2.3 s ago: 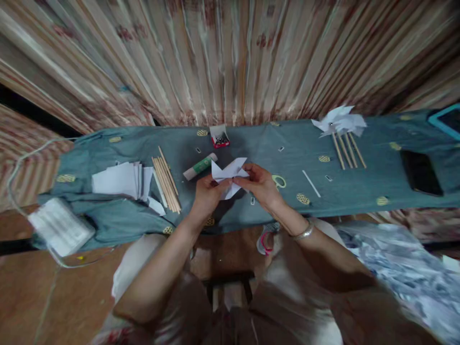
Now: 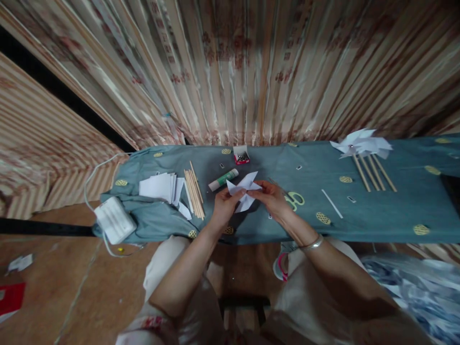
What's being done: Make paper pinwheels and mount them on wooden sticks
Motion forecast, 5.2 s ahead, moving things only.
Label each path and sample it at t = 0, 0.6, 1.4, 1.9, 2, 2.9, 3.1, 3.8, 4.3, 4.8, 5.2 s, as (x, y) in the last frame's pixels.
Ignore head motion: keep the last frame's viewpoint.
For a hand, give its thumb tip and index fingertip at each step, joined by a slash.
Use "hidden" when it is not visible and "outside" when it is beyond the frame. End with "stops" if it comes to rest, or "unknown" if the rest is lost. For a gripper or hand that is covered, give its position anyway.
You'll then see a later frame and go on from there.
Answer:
white paper pinwheel: (244, 191) (251, 183) (256, 189) (257, 228) (257, 231) (248, 215) (246, 214) (246, 213) (246, 212) stops
wooden stick: hidden hidden (212, 185) (250, 239) (251, 241) (250, 240) (250, 240) (250, 241) (250, 241) (249, 239) (248, 236)
left hand: (246, 190)/(244, 190) (199, 185)/(197, 177) (215, 191)/(215, 189) (253, 242)/(252, 247) (253, 243)/(253, 248) (250, 240)/(256, 251) (251, 240)/(256, 253) (250, 239)/(254, 258) (250, 240)/(253, 260) (251, 240)/(256, 252) (251, 244)/(256, 247)
right hand: (246, 193)/(249, 186) (255, 183)/(257, 178) (259, 190)/(260, 183) (262, 227)/(263, 229) (264, 229)/(262, 231) (258, 214)/(252, 214) (258, 212)/(251, 212) (258, 212)/(250, 210) (258, 212)/(248, 208) (252, 209)/(252, 210) (250, 210)/(249, 206)

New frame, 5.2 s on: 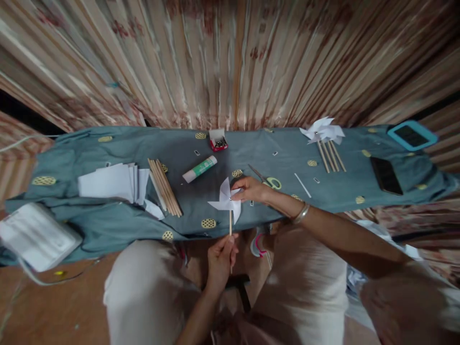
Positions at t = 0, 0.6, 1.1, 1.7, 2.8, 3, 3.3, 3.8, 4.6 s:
white paper pinwheel: (229, 200) (230, 209) (230, 210) (230, 210) (230, 211) (230, 210) (231, 209) (230, 210) (228, 198)
wooden stick: (231, 228) (231, 250) (232, 250) (232, 252) (231, 251) (232, 250) (230, 247) (220, 245) (221, 244)
left hand: (235, 236)/(239, 237) (238, 255)/(238, 249) (238, 255)/(240, 249) (237, 256)/(240, 250) (237, 255)/(242, 251) (237, 254)/(243, 254) (235, 252)/(240, 253) (220, 248)/(226, 246) (224, 241)/(228, 238)
right hand: (231, 201)/(230, 197) (232, 209)/(231, 205) (231, 211)/(232, 207) (230, 210)/(231, 206) (230, 214)/(233, 208) (233, 210)/(234, 208) (233, 210)/(233, 208) (233, 210)/(232, 207) (245, 177)/(242, 183)

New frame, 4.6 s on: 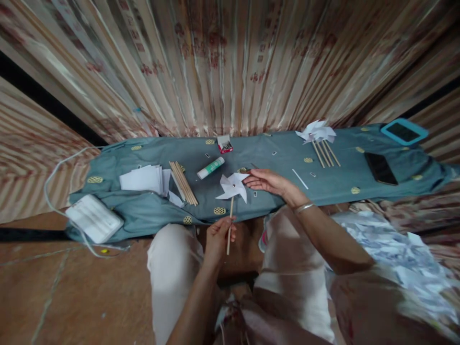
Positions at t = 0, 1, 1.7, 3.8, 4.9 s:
white paper pinwheel: (234, 186) (244, 154) (239, 152) (251, 159) (251, 158)
wooden stick: (230, 222) (242, 185) (238, 182) (241, 189) (241, 189)
left hand: (233, 217)/(236, 219) (245, 183)/(245, 185) (241, 181)/(241, 182) (245, 187)/(245, 189) (244, 188)/(244, 189)
right hand: (247, 171)/(245, 176) (255, 158)/(251, 162) (255, 160)/(252, 171) (266, 148)/(258, 157) (260, 153)/(257, 156)

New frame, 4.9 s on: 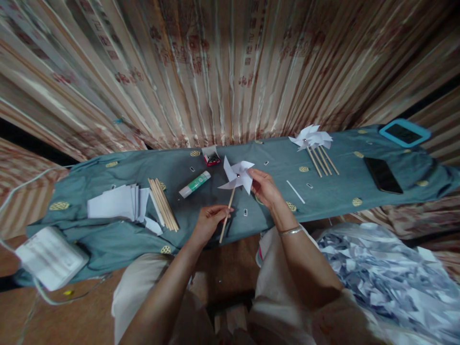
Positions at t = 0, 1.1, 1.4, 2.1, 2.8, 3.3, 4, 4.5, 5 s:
white paper pinwheel: (239, 175) (235, 174) (233, 173) (236, 174) (232, 172) stops
right hand: (248, 170)/(245, 171) (243, 175)/(245, 175) (240, 177)/(243, 176) (246, 169)/(245, 173) (242, 176)/(243, 178) (238, 178)/(239, 179) (246, 166)/(242, 175) (242, 172)/(243, 177) (239, 174)/(241, 179)

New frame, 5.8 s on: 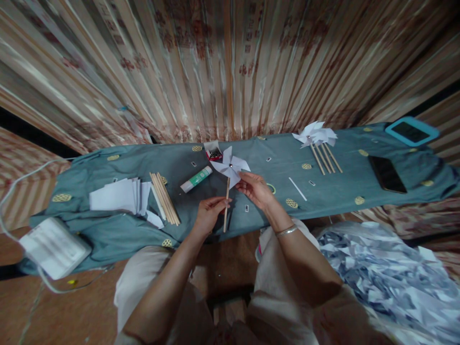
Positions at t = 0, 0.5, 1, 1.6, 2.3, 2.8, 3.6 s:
wooden stick: (227, 200) (227, 201) (228, 202) (223, 205) (223, 209) stops
right hand: (237, 174)/(238, 178) (235, 176)/(236, 184) (231, 177)/(235, 192) (254, 162)/(251, 167) (242, 166)/(243, 170) (239, 169)/(241, 173) (234, 173)/(236, 180)

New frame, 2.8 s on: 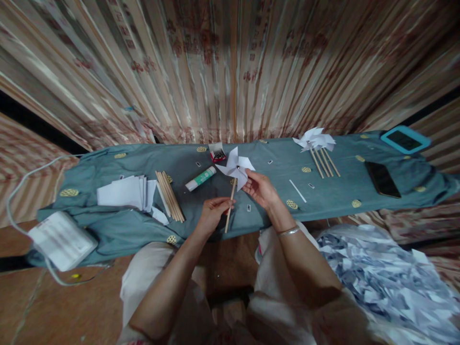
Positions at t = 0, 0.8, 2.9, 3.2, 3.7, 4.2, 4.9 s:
white paper pinwheel: (236, 167) (234, 168) hidden hidden (301, 145) stops
wooden stick: (231, 201) (229, 202) hidden hidden (309, 168) stops
left hand: (236, 201)/(236, 202) (235, 200)/(235, 201) (242, 207)/(241, 206) (241, 207)/(239, 204) outside unknown

